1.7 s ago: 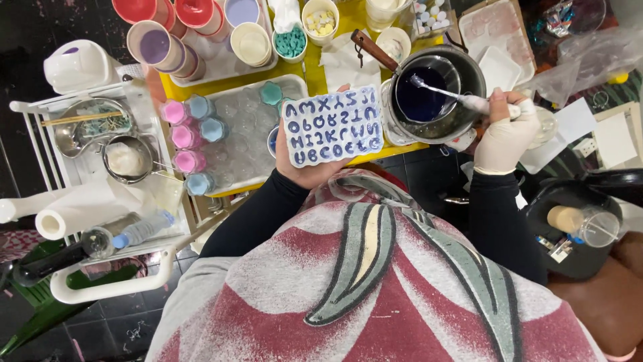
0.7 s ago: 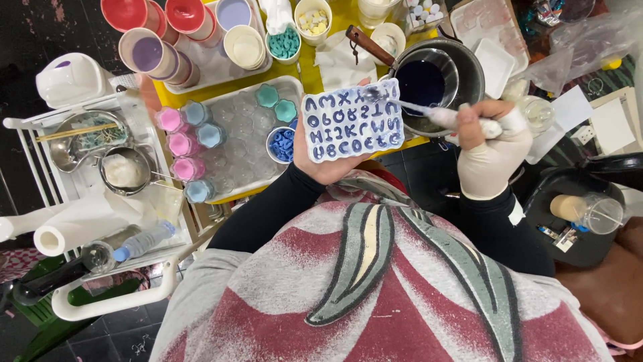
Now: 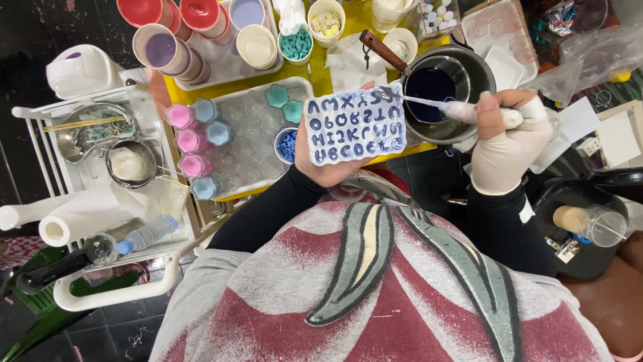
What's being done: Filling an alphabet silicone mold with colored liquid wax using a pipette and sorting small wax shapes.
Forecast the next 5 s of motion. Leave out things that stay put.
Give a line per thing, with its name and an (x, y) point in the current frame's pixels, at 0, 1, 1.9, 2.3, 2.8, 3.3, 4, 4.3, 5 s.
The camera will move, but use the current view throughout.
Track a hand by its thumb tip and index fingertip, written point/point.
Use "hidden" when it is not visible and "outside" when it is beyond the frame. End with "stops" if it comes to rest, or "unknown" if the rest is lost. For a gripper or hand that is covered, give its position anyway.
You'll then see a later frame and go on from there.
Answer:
white silicone alphabet mold: (355, 124) (352, 124) (355, 126) (356, 127) (353, 127) (342, 110) (281, 83) (270, 79) (267, 80)
small metal spoon with white wrapped handle: (448, 107) (409, 137) (410, 128) (405, 127) (392, 141) (415, 109) (368, 116) (336, 125) (334, 119)
left hand: (307, 94)/(371, 87) (300, 93)/(370, 87) (307, 96)/(373, 92) (308, 96)/(373, 92) (304, 97)/(369, 91) (291, 87)/(351, 72) (230, 89)/(267, 43) (219, 92)/(252, 43) (212, 88)/(251, 44)
right hand: (487, 97)/(491, 106) (442, 120)/(445, 128) (439, 111)/(444, 117) (431, 113)/(435, 116) (414, 125)/(417, 126) (451, 109)/(451, 110) (386, 140)/(390, 133) (355, 151)/(356, 143) (354, 140)/(354, 134)

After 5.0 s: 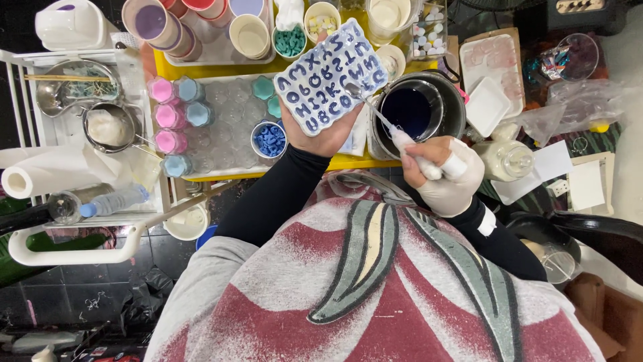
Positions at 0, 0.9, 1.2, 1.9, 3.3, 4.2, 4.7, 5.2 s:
white silicone alphabet mold: (331, 77) (328, 77) (326, 76) (334, 77) (336, 105) (335, 109) (359, 99) (366, 104)
small metal spoon with white wrapped handle: (393, 131) (371, 145) (368, 143) (373, 143) (427, 135) (455, 126) (445, 134) (419, 144)
left hand: (275, 73)/(325, 38) (275, 72)/(322, 36) (269, 76)/(318, 36) (279, 73)/(328, 35) (300, 87)/(343, 66) (298, 90)/(344, 69) (317, 78)/(366, 62) (332, 80)/(377, 63)
right hand: (407, 155)/(412, 149) (386, 165)/(393, 159) (389, 161)/(392, 155) (395, 159)/(398, 155) (432, 155)/(436, 147) (482, 130)/(479, 132) (479, 138)/(477, 139) (446, 147)/(446, 149)

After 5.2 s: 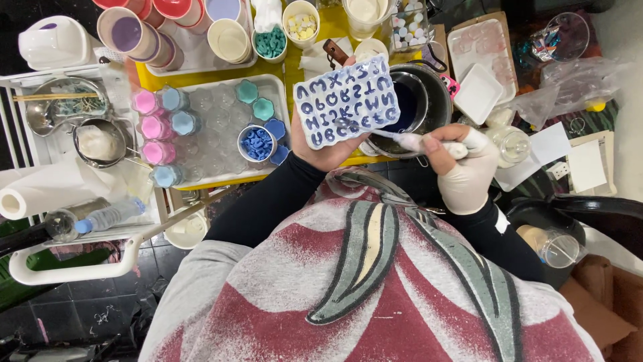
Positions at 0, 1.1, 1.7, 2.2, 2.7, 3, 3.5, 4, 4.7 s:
white silicone alphabet mold: (346, 103) (342, 110) (316, 128) (276, 136) (264, 138) (260, 135) (309, 127) (336, 127) (333, 131)
small metal spoon with white wrapped handle: (402, 139) (421, 131) (445, 107) (402, 97) (383, 95) (379, 95) (432, 103) (470, 112) (470, 112)
left hand: (309, 81)/(353, 60) (300, 85)/(353, 70) (270, 104)/(327, 93) (222, 114)/(289, 100) (215, 124)/(264, 105) (213, 123)/(263, 103) (268, 101)/(327, 90) (307, 96)/(358, 95) (309, 107)/(350, 99)
right hand: (428, 140)/(429, 142) (446, 138)/(448, 143) (467, 115)/(474, 112) (418, 114)/(423, 97) (402, 118)/(414, 89) (399, 118)/(412, 89) (440, 117)/(449, 109) (469, 137)/(465, 136) (381, 151)/(364, 135)

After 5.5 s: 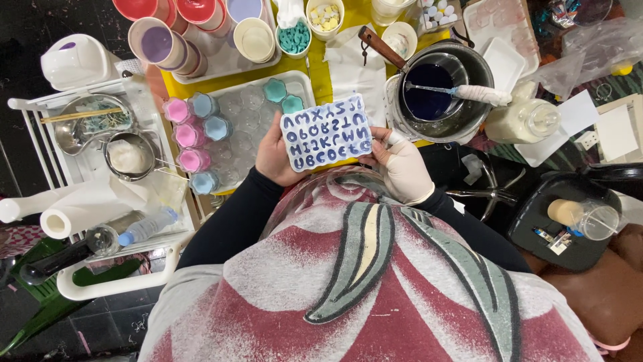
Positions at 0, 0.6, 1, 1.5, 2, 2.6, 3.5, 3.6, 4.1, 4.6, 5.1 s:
white silicone alphabet mold: (325, 133) (336, 126) (368, 104) (386, 86) (392, 81) (390, 84) (387, 83) (387, 83) (387, 83) (336, 91) (335, 94)
small metal spoon with white wrapped handle: (457, 92) (457, 92) (457, 92) (457, 92) (457, 92) (457, 92) (457, 92) (457, 92) (459, 105) (433, 107) (427, 106)
left hand: (279, 113)/(321, 113) (253, 92)/(318, 99) (308, 34)/(365, 78) (353, 10)/(392, 59) (372, 14)/(371, 43) (383, 26)/(376, 52) (373, 58)/(366, 65) (358, 71)/(358, 71) (303, 120)/(303, 106) (331, 93)/(350, 72) (312, 114)/(345, 66)
right hand: (375, 142)/(362, 133) (380, 137)/(372, 126) (398, 132)/(395, 120) (405, 116)/(404, 106) (399, 114)/(405, 100) (393, 126)/(406, 102) (559, 122)/(574, 110) (544, 112)/(571, 91) (500, 110)/(511, 108) (465, 119)/(473, 101) (458, 119)/(463, 104)

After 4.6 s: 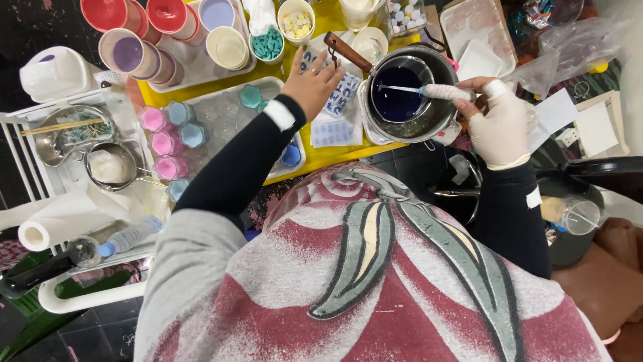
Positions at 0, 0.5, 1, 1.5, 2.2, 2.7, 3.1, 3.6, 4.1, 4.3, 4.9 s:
white silicone alphabet mold: (329, 85) (328, 88) (333, 88) (337, 87) (412, 59) stops
small metal spoon with white wrapped handle: (424, 90) (420, 86) (430, 83) (438, 85) (453, 87) (456, 85) (464, 84) (500, 84) (472, 82) (448, 82) (422, 90)
left hand: (323, 89)/(341, 66) (305, 109)/(336, 60) (316, 109)/(327, 62) (337, 111)/(334, 56) (313, 117)/(322, 107) (316, 129)/(324, 117) (323, 127)/(331, 116) (328, 125)/(335, 115) (334, 125)/(340, 115) (330, 125)/(337, 115) (329, 130)/(336, 120)
right hand: (456, 104)/(462, 86) (449, 104)/(453, 90) (460, 103)/(466, 88) (449, 109)/(464, 91) (476, 90)/(477, 89) (476, 90)/(479, 90) (491, 87)/(490, 87) (525, 97)/(524, 99) (480, 101)/(480, 103) (451, 104)/(452, 103) (414, 109)/(420, 109)

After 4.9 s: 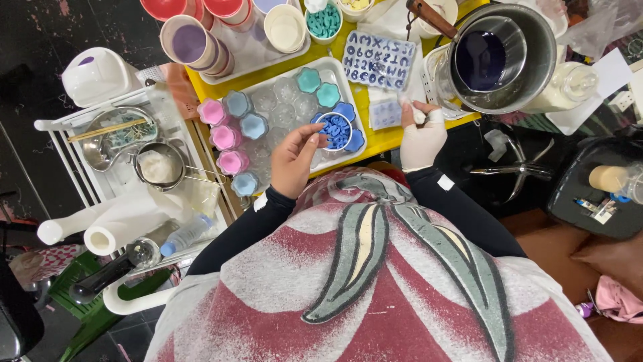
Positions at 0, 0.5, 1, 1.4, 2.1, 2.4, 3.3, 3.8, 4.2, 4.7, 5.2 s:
small metal spoon with white wrapped handle: (399, 95) (396, 100) (389, 102) (381, 100) (367, 102) (370, 108) (373, 85) (369, 82) (373, 93) (367, 90) (367, 82)
right hand: (405, 106)/(413, 105) (401, 108)/(408, 113) (387, 120)/(394, 110) (379, 115)/(386, 107) (367, 119)/(374, 112) (371, 126)/(378, 120) (370, 99)/(376, 96) (367, 99)/(371, 93) (368, 109)/(374, 104) (365, 101)/(371, 98) (364, 94)/(371, 91)

